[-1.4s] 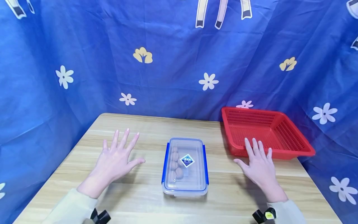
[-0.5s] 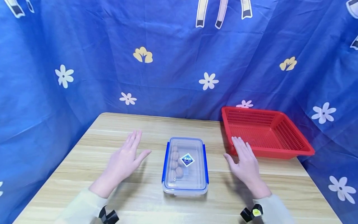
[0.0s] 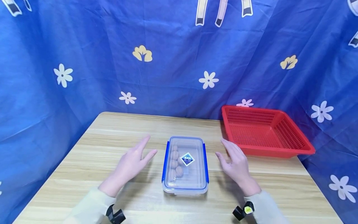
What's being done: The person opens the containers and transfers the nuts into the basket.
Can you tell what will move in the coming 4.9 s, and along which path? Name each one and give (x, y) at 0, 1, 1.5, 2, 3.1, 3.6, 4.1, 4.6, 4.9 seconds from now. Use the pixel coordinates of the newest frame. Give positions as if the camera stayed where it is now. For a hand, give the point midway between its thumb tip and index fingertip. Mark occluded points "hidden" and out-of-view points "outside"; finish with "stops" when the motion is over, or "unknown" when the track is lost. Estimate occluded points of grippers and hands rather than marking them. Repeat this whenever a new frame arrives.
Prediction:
left hand: (142, 143) (155, 150) stops
right hand: (210, 147) (193, 155) (190, 157) (188, 158) stops

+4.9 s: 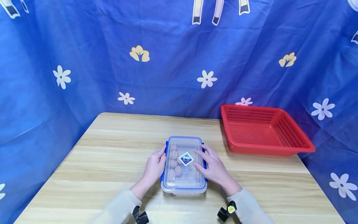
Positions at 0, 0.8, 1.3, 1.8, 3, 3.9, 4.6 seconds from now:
right hand: (184, 158) (185, 158) (185, 159) (185, 158) (194, 152) stops

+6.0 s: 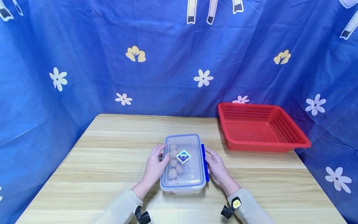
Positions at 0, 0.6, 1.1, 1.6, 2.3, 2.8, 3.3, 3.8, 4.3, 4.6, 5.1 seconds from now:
clear lid with blue seal and diamond label: (183, 160) (184, 159) (186, 160) (186, 160) (185, 161) (185, 160) (186, 158) (185, 156) (180, 150) (176, 147) (167, 142)
left hand: (158, 150) (161, 149) (162, 149) (161, 149) (160, 152) (161, 152) (160, 150) (159, 148) (153, 142) (148, 138) (137, 134)
right hand: (195, 152) (196, 153) (199, 152) (196, 151) (194, 154) (194, 154) (195, 151) (195, 148) (191, 145) (187, 141) (179, 138)

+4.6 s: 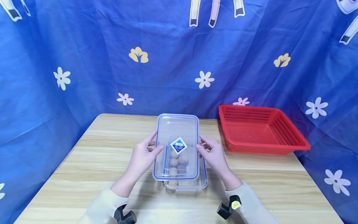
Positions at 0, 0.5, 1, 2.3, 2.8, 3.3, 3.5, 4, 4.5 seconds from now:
clear lid with blue seal and diamond label: (177, 147) (168, 141) (157, 141) (142, 149) (135, 149) (128, 152) (125, 154) (117, 160) (117, 166)
left hand: (150, 138) (139, 133) (125, 137) (103, 153) (99, 152) (92, 144) (92, 147) (87, 153) (89, 159)
right hand: (188, 141) (180, 139) (170, 140) (156, 142) (149, 148) (142, 151) (138, 153) (129, 161) (127, 168)

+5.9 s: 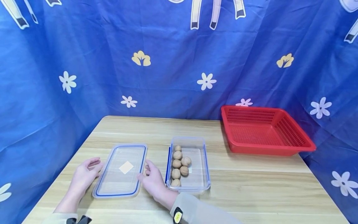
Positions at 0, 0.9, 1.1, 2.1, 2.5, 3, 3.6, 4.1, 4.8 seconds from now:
left hand: (91, 161) (107, 147) (112, 146) (139, 147) (149, 150) (160, 157) (162, 160) stops
right hand: (131, 167) (142, 152) (144, 150) (172, 143) (179, 145) (178, 153) (176, 158) (175, 162) (175, 164)

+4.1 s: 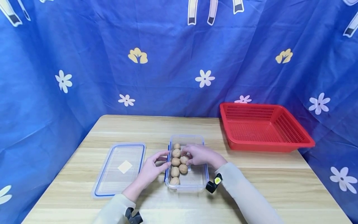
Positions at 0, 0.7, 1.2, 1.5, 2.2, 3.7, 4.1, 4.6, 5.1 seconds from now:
walnut: (185, 160) (184, 160) (185, 160) (184, 157) (187, 150) (210, 131) (223, 127) (237, 125) (238, 128)
right hand: (174, 161) (174, 162) (173, 162) (173, 158) (175, 152) (199, 132) (212, 127) (226, 124) (231, 126)

